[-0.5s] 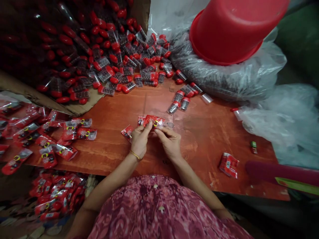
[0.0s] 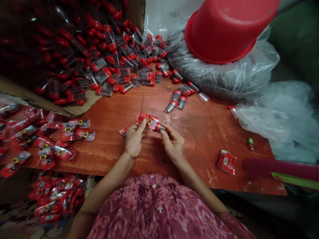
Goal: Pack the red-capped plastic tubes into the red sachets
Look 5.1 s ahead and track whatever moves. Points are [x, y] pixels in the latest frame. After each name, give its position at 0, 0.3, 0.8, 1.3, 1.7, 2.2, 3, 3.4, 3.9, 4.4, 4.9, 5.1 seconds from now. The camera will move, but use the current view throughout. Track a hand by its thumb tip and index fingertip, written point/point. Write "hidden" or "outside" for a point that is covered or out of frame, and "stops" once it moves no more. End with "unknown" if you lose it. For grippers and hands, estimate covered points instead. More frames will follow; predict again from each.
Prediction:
red printed sachet: [150, 122] [140, 120] [147, 124] [148, 125] [148, 123] [142, 122] [127, 121] [86, 127] stops
red printed sachet: [140, 123] [140, 123] [140, 123] [140, 123] [140, 123] [140, 123] [140, 123] [140, 123] [141, 121] [147, 122] [143, 122] [145, 120]
red-capped clear tube: [167, 123] [161, 128] [166, 134] [162, 133] [157, 127] [149, 126] [129, 123] [86, 127] stops
red-capped clear tube: [170, 107] [170, 107] [170, 107] [170, 107] [170, 107] [170, 107] [170, 107] [169, 108] [166, 119] stops
left hand: [148, 119]/[148, 124] [141, 118]/[140, 123] [147, 122]/[146, 127] [150, 123]/[149, 126] [156, 126]/[153, 125] [148, 121]/[148, 121] [134, 121]/[137, 124] [89, 120]/[103, 120] [142, 123]/[143, 120] [146, 121]/[150, 125] [143, 119]/[142, 122] [144, 118]/[143, 123]
right hand: [163, 131]/[160, 125] [162, 136]/[169, 122] [169, 140]/[168, 128] [164, 139]/[162, 126] [158, 133]/[159, 122] [147, 133]/[148, 120] [130, 128]/[133, 126] [161, 113]/[162, 109] [154, 128]/[153, 125] [152, 121]/[152, 129] [158, 123]/[165, 118] [169, 125]/[170, 120]

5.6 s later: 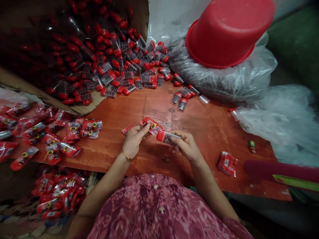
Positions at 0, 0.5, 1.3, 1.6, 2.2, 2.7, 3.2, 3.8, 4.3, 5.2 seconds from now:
red printed sachet: [152, 126] [150, 123] [143, 121] [145, 122] [87, 125] [89, 121] stops
red printed sachet: [127, 130] [127, 130] [127, 130] [127, 130] [127, 130] [127, 130] [127, 130] [134, 134] [133, 133] [140, 127]
red-capped clear tube: [166, 137] [159, 129] [149, 126] [146, 125] [87, 125] [89, 121] stops
handful of red-capped tubes: hidden hidden hidden hidden [109, 86] [123, 83] [150, 100] stops
left hand: [153, 124]/[152, 127] [157, 126]/[154, 125] [150, 122]/[154, 126] [148, 121]/[152, 129] [86, 124]/[91, 119] [97, 124]/[103, 124] [136, 136]/[137, 130] [133, 130]/[135, 127] [140, 132]/[142, 133] [142, 125]/[141, 128]
right hand: [169, 138]/[165, 139] [161, 130]/[157, 129] [150, 131]/[148, 128] [148, 133]/[149, 132] [102, 99]/[107, 86] [115, 92]/[116, 80] [141, 111]/[142, 94] [146, 132]/[145, 130] [144, 129]/[143, 137] [167, 125]/[160, 122]

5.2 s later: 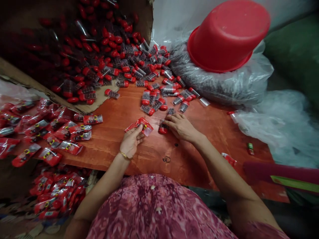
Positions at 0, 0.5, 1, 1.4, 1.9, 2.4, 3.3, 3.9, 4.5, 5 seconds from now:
red printed sachet: [143, 126] [144, 127] [150, 128] [149, 127] [151, 126] [134, 125] [102, 129] stops
red printed sachet: [131, 127] [131, 127] [131, 127] [131, 127] [131, 127] [133, 127] [136, 127] [145, 121] [151, 120] [146, 124]
red-capped clear tube: [164, 126] [163, 135] [163, 139] [159, 137] [157, 131] [135, 127] [102, 129] stops
red-capped clear tube: [170, 112] [170, 112] [170, 112] [170, 112] [170, 112] [170, 112] [163, 122] [163, 121] [163, 121] [165, 123]
left hand: [144, 124]/[144, 127] [145, 124]/[143, 128] [150, 127]/[149, 130] [157, 129]/[152, 128] [155, 125]/[152, 127] [136, 124]/[137, 125] [138, 127]/[140, 127] [148, 124]/[147, 124] [154, 126]/[155, 127] [148, 122]/[147, 125]
right hand: [168, 126]/[161, 122] [164, 141]/[162, 132] [163, 144]/[162, 135] [158, 142]/[157, 133] [155, 136]/[158, 126] [144, 126]/[148, 129] [150, 132]/[149, 129] [154, 122]/[153, 131] [157, 123]/[154, 126] [171, 121]/[162, 115]

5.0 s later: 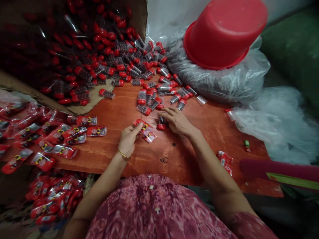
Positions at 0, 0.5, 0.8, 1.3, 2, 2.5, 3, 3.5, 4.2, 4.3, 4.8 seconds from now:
red-capped clear tube: [162, 123] [160, 133] [167, 129] [164, 132] [158, 136] [155, 135] [153, 127] [150, 129] [147, 130] [146, 129] [146, 125]
left hand: [144, 123]/[143, 126] [144, 122]/[142, 126] [144, 122]/[142, 126] [144, 122]/[143, 126] [143, 121]/[143, 126] [150, 125]/[148, 125] [148, 120]/[147, 122] [150, 123]/[147, 123] [146, 121]/[146, 120] [146, 120]/[147, 120] [144, 119]/[150, 123]
right hand: [168, 120]/[159, 115] [161, 137]/[160, 126] [171, 128]/[166, 133] [170, 137]/[163, 130] [161, 142]/[157, 133] [158, 139]/[155, 130] [156, 133]/[155, 122] [152, 134]/[150, 124] [147, 135]/[147, 124] [148, 133]/[146, 122] [151, 133]/[148, 129]

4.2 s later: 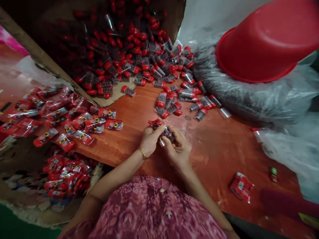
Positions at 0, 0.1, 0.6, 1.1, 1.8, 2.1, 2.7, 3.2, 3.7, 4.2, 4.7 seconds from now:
red printed sachet: [159, 127] [159, 126] [160, 122] [158, 124] [107, 117] stops
red printed sachet: [165, 140] [165, 140] [165, 140] [165, 140] [165, 140] [166, 133] [172, 125] [160, 124] [147, 119] [155, 124] [167, 129]
red-capped clear tube: [165, 133] [165, 132] [165, 127] [160, 127] [107, 117] stops
red-capped clear tube: [161, 112] [161, 112] [161, 112] [161, 112] [161, 112] [161, 112] [161, 112] [161, 112] [167, 119] [172, 129] [181, 142]
left hand: [167, 124]/[165, 123] [167, 123]/[167, 123] [165, 122]/[169, 126] [168, 128]/[167, 132] [164, 140]/[164, 136] [160, 135]/[163, 133] [161, 134]/[158, 133] [160, 126]/[159, 132] [148, 118]/[146, 124] [157, 123]/[154, 129] [166, 127]/[164, 132]
right hand: [163, 137]/[166, 127] [165, 136]/[166, 125] [168, 137]/[166, 132] [161, 133]/[165, 136] [162, 118]/[164, 111] [168, 133]/[166, 131] [174, 126]/[171, 132] [162, 126]/[160, 134] [165, 121]/[172, 123] [174, 132]/[171, 125] [181, 146]/[178, 136]

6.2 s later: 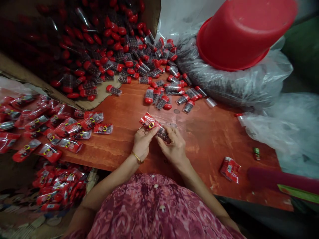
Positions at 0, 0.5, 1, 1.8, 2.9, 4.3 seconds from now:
red printed sachet: [151, 123] [141, 120] [82, 117] [82, 117] [82, 117] hidden
red printed sachet: [147, 133] [147, 133] [147, 133] [154, 124] [144, 123] [153, 124]
red-capped clear tube: [161, 132] [146, 124] [82, 117] [82, 117] [82, 117] hidden
red-capped clear tube: [162, 102] [162, 102] [162, 102] [162, 102] [165, 121] [160, 128]
left hand: [160, 128]/[157, 126] [151, 122]/[149, 122] [83, 115]/[99, 115] [154, 126]/[155, 129] [146, 120]/[144, 125] [165, 125]/[160, 122]
right hand: [160, 136]/[161, 125] [153, 133]/[153, 124] [151, 130]/[153, 124] [156, 128]/[155, 135] [164, 124]/[166, 118] [161, 130]/[160, 130]

